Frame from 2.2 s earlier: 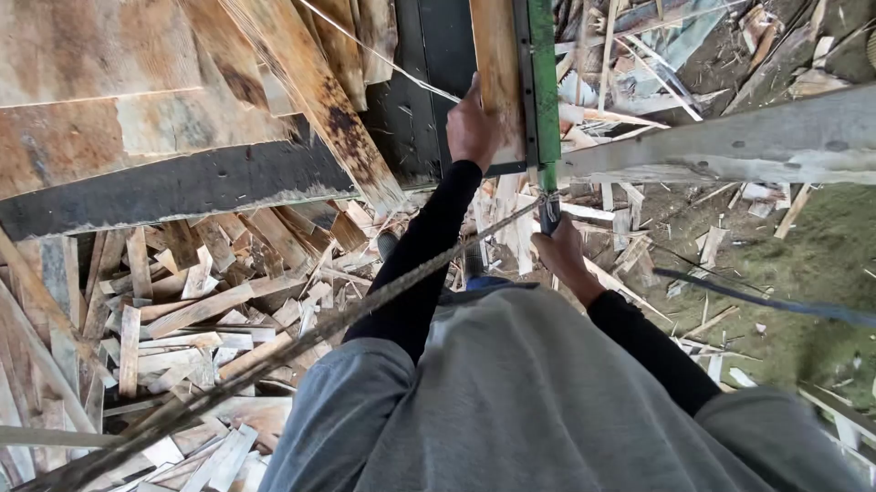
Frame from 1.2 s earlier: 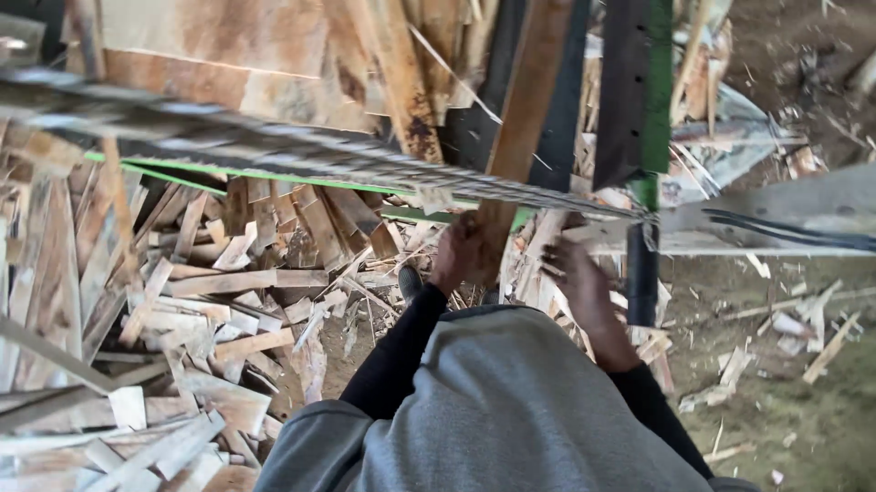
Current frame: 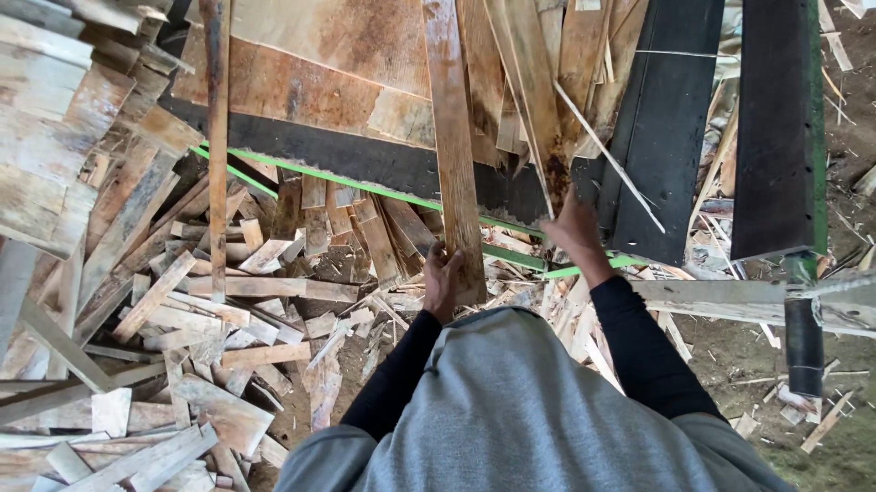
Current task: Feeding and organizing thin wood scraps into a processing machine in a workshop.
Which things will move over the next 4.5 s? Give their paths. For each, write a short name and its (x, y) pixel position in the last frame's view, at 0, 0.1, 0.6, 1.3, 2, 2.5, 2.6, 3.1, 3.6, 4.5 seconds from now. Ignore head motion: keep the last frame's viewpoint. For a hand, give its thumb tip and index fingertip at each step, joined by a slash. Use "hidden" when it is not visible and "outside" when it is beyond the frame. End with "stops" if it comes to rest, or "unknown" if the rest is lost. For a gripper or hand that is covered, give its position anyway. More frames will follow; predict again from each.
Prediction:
brown veneer strip: (452, 137) (451, 138) (452, 144) (471, 148) hidden hidden hidden hidden hidden hidden
veneer strip with dark stain: (527, 89) (529, 96) (536, 122) (509, 136) (453, 161) (438, 151) (441, 149) (448, 152) (453, 152) (377, 151)
pale veneer strip: hidden hidden hidden (540, 91) (540, 91) (533, 56) (540, 55) (503, 125) (521, 111) (390, 158)
thin wood sliver: (609, 157) (609, 157) (609, 157) (609, 157) (609, 157) (609, 157) (566, 107) (479, 80) (385, 50) hidden
left hand: (458, 250)/(451, 240) (458, 245)/(453, 235) (459, 239)/(460, 235) (475, 224)/(477, 219) (463, 214)/(472, 212) (447, 237)/(457, 236) (448, 237)/(458, 236) (446, 224)/(460, 226) (461, 211)/(440, 212) (387, 229)/(379, 220)
right hand: (541, 220)/(570, 183) (548, 219)/(571, 187) (570, 201)/(542, 198) (522, 260)/(528, 243) (507, 207)/(515, 201) (505, 132)/(542, 96) (524, 128)/(540, 96) (508, 256)/(501, 224) (525, 237)/(522, 220) (467, 208)/(469, 186)

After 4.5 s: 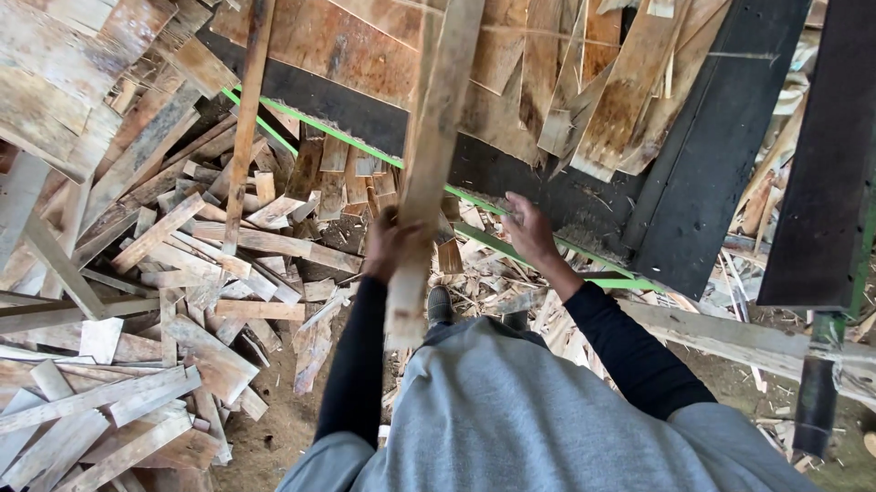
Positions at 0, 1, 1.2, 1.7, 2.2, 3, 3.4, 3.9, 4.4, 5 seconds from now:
green and black cutter blade lever: (828, 178) (828, 178) (828, 178) (828, 178) (828, 178) (867, 344) outside (814, 292) (794, 191) (794, 191)
veneer strip with dark stain: (418, 137) (385, 154) hidden hidden hidden hidden hidden hidden hidden hidden
pale veneer strip: (435, 150) (409, 151) (416, 137) (389, 120) (383, 130) stops
reddish-brown veneer strip: (539, 68) (539, 68) (539, 68) (550, 52) (478, 94) (613, 185) (616, 189) (564, 142) (508, 120) (379, 71)
left hand: (419, 223)/(411, 212) (398, 228)/(391, 224) (398, 214)/(395, 212) (371, 215)/(350, 201) (474, 101)/(469, 97) (541, 164)/(565, 161) (562, 176)/(565, 158) (547, 159)/(545, 157) (482, 153)/(480, 128) (337, 113)/(304, 77)
right hand: (504, 215)/(510, 192) (633, 261)/(636, 244) (546, 127)/(571, 98) (549, 80)/(553, 78) (548, 267)/(545, 233) outside/(861, 444) (861, 461)/(874, 464) (699, 383)/(720, 379) (533, 320)/(554, 284) (442, 180)/(468, 153)

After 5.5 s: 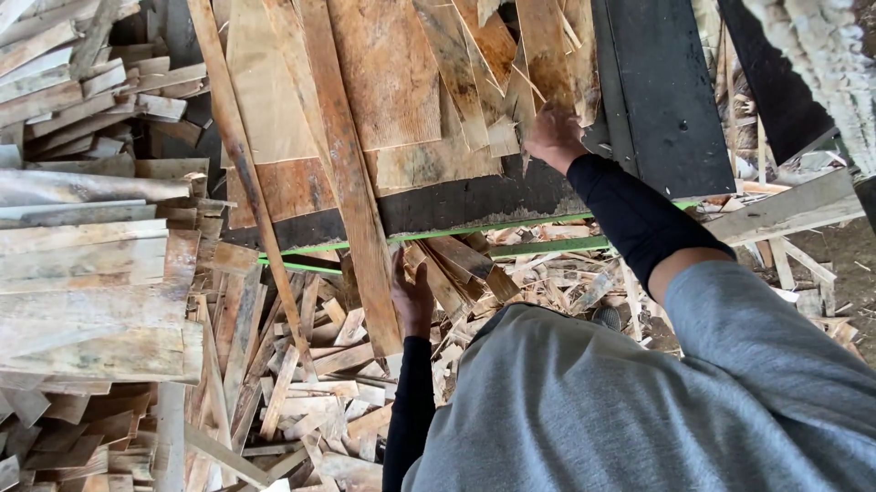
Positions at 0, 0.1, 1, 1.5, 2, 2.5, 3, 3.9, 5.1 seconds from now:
light orange veneer strip: (452, 68) (452, 68) (459, 40) (434, 111) (442, 138) (420, 175) (414, 268) (416, 243) (347, 222)
left hand: (423, 265)/(400, 249) (406, 266)/(375, 253) (412, 303)/(388, 296) (452, 212)/(459, 201) (496, 203)/(495, 200) (459, 230)/(457, 225) (437, 446)/(435, 414) (456, 379)/(452, 365) (375, 248)/(370, 247)
right hand: (533, 137)/(555, 98) (534, 122)/(552, 86) (496, 119)/(504, 125) (512, 182)/(511, 183) (526, 229)/(516, 220) (481, 272)/(474, 257) (441, 125)/(445, 123) (441, 89)/(445, 100) (515, 213)/(516, 192)

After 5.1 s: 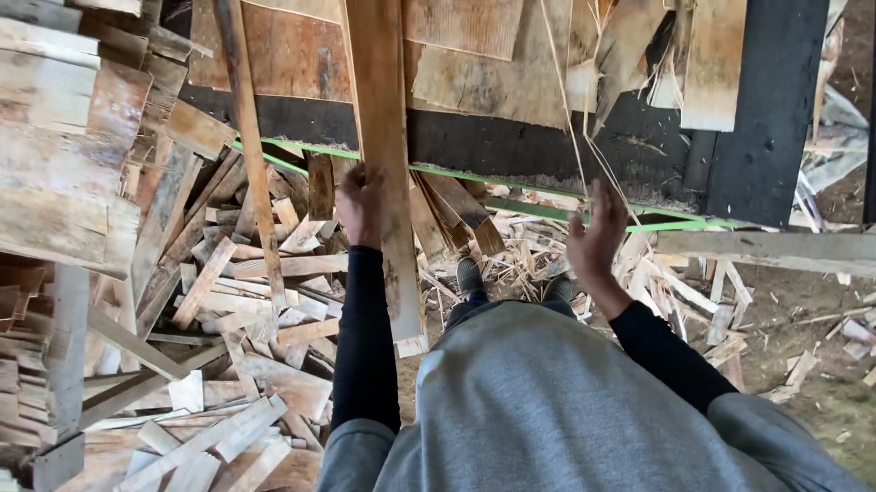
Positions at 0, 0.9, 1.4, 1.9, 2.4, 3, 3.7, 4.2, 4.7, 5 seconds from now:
brown veneer strip: hidden (519, 164) (582, 301) (567, 365) (386, 215) hidden hidden hidden hidden hidden
light orange veneer strip: (381, 137) (504, 150) (567, 288) (554, 367) (386, 215) hidden hidden hidden hidden hidden
left hand: (386, 173)/(378, 168) (512, 202)/(508, 197) (599, 345)/(606, 338) (587, 401)/(592, 395) (391, 225)/(372, 217) (545, 211)/(538, 194) (552, 205)/(549, 198) (563, 182)/(558, 176) (568, 155)/(556, 143) (594, 138)/(577, 118)
right hand: (565, 205)/(576, 183) (530, 273)/(539, 225) outside outside (476, 347)/(476, 311) (656, 184)/(679, 167) (607, 2)/outside (596, 3)/outside outside (594, 67)/(626, 3)

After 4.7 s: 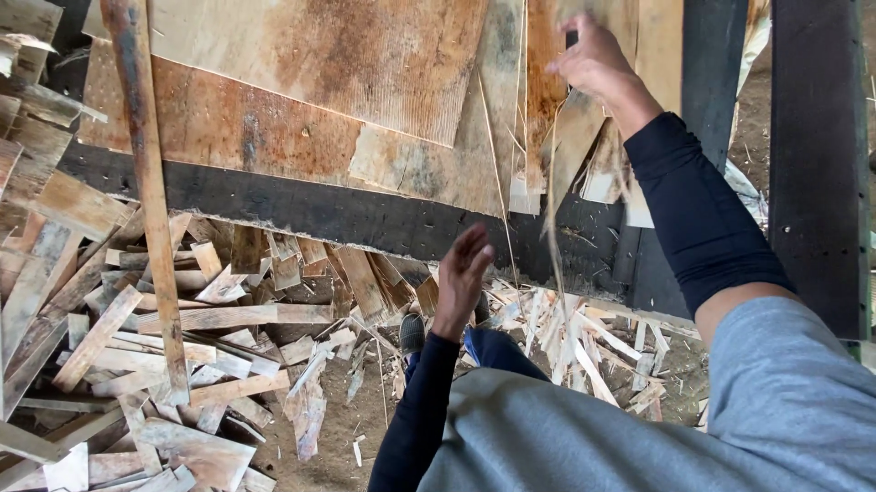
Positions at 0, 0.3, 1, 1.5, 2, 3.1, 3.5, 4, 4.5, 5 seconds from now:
dark orange veneer strip: (542, 82) (542, 82) (542, 82) (607, 66) (484, 141) (441, 174) (433, 235) (504, 247) (546, 431) (434, 417)
pale grey-stained veneer strip: hidden hidden (540, 116) (540, 107) (540, 107) (528, 74) (540, 181) (493, 207) (529, 316) (416, 361)
left hand: (489, 246)/(478, 226) (519, 221)/(502, 195) (538, 188)/(516, 176) (597, 122)/(599, 120) (469, 182)/(486, 183) (428, 292)/(436, 279) (418, 269)/(435, 263) (455, 300)/(476, 298) (496, 276)/(508, 270) (542, 463)/(546, 453)
right hand: (563, 66)/(563, 28) (518, 143)/(548, 79) (571, 163)/(583, 115) (595, 182)/(604, 141) (573, 179)/(581, 147) (518, 117)/(548, 88) (534, 176)/(554, 146) (479, 288)/(495, 262) (565, 462)/(581, 426) outside

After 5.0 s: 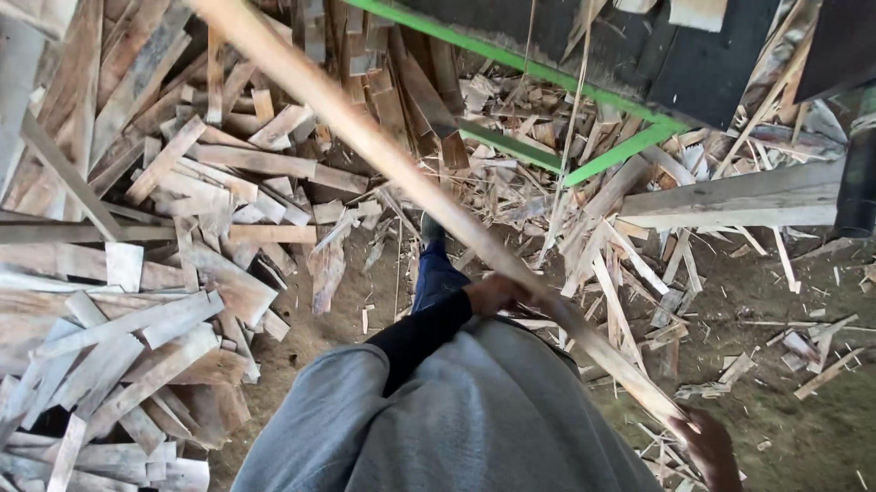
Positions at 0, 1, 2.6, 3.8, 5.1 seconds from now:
wide tan veneer strip: (699, 14) (699, 14) (699, 14) (699, 14) outside
dark orange veneer strip: (438, 212) (470, 221) (508, 198) hidden hidden
pale grey-stained veneer strip: (431, 202) (463, 222) (507, 202) hidden hidden
long narrow wood strip: (215, 75) (215, 75) (215, 75) outside outside
left hand: (531, 306)/(537, 302) (539, 310)/(541, 312) (541, 246)/(545, 255) outside outside
right hand: (671, 417)/(678, 404) (647, 424)/(639, 398) (688, 380)/(678, 360) (527, 214)/(533, 194) (708, 82)/(696, 70)

